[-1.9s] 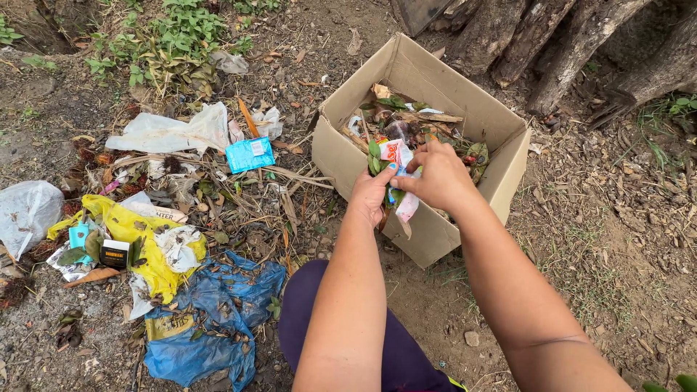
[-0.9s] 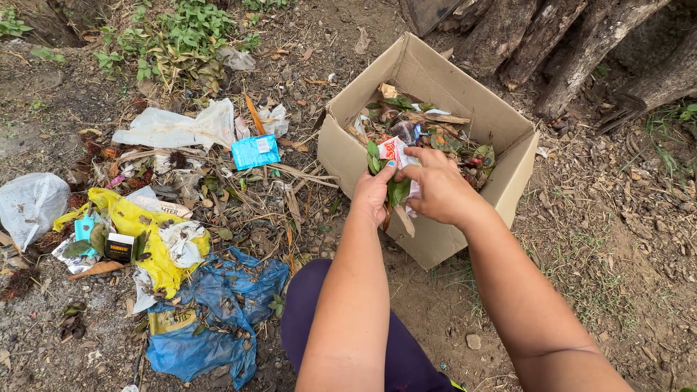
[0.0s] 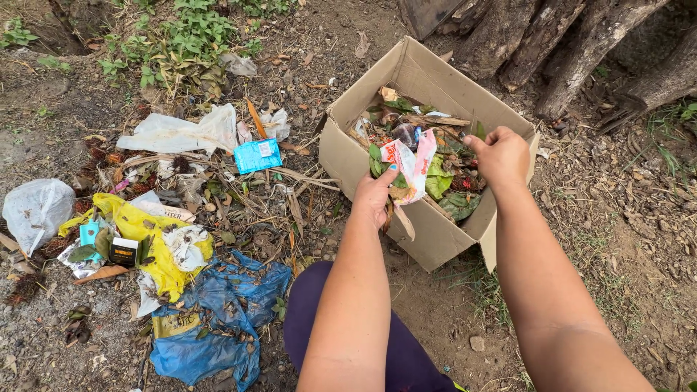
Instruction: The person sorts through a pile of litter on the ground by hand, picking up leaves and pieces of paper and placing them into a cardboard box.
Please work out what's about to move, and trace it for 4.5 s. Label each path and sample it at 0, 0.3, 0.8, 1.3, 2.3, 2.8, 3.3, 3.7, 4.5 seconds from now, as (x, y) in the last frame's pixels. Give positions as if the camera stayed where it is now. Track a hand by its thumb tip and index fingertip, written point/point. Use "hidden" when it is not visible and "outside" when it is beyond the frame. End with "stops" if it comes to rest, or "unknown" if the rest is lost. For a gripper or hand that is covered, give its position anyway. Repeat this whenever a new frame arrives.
white and red paper wrapper: (405, 169) (407, 170) (411, 176) (407, 168) (396, 168) (401, 166) (413, 115) (379, 120) (379, 120)
long narrow brown leaf: hidden hidden hidden hidden hidden hidden (391, 211) (396, 209) (396, 197)
left hand: (394, 166)/(394, 161) (401, 171)/(397, 163) (410, 183)/(404, 167) (402, 175)/(397, 161) (391, 172)/(387, 163) (393, 175)/(388, 165) (389, 170)/(393, 162) (386, 163)/(398, 159) (387, 159)/(400, 159)
right hand: (464, 142)/(486, 153) (432, 144)/(437, 135) (449, 129)/(454, 127) (436, 162)/(443, 163) (465, 149)/(477, 140) (411, 187)/(416, 179) (432, 161)/(443, 141) (395, 188)/(397, 178) (433, 150)/(437, 150)

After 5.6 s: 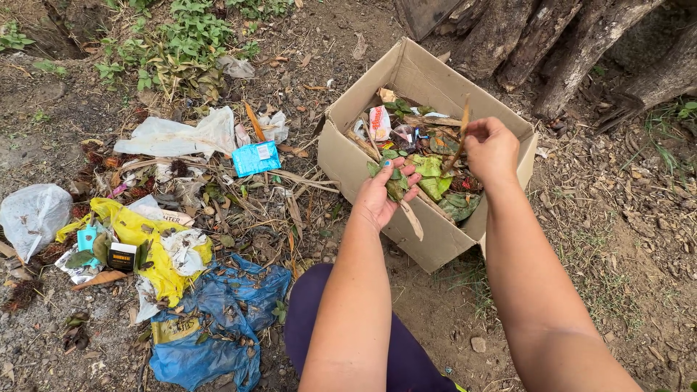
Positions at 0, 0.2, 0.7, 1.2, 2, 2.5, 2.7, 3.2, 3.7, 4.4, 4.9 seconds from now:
broad green leaf: hidden hidden (399, 178) (443, 141) (440, 149) hidden hidden hidden hidden hidden hidden
right hand: (459, 142)/(461, 132) (442, 154)/(442, 139) (406, 178)/(403, 168) (455, 150)/(462, 135) (414, 180)/(416, 176) (426, 165)/(430, 160) (399, 190)/(403, 177) (396, 185)/(401, 181) (454, 144)/(464, 133) (401, 184)/(404, 179) (438, 154)/(440, 142)

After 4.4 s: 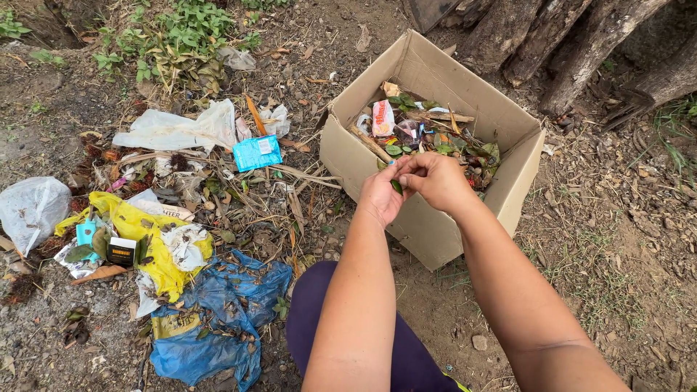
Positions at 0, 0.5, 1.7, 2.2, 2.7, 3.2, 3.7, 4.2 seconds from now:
left hand: (392, 162)/(408, 159) (395, 165)/(406, 163) (387, 175)/(377, 158) (292, 212)/(261, 200) (214, 286)/(180, 273) (181, 307)/(149, 288) (177, 307)/(154, 287) (161, 303)/(143, 291)
right hand: (403, 181)/(405, 177) (440, 151)/(442, 139) (386, 199)/(386, 159) (319, 223)/(315, 170) (247, 278)/(226, 233) (226, 297)/(205, 269) (191, 307)/(177, 278) (155, 278)/(140, 261)

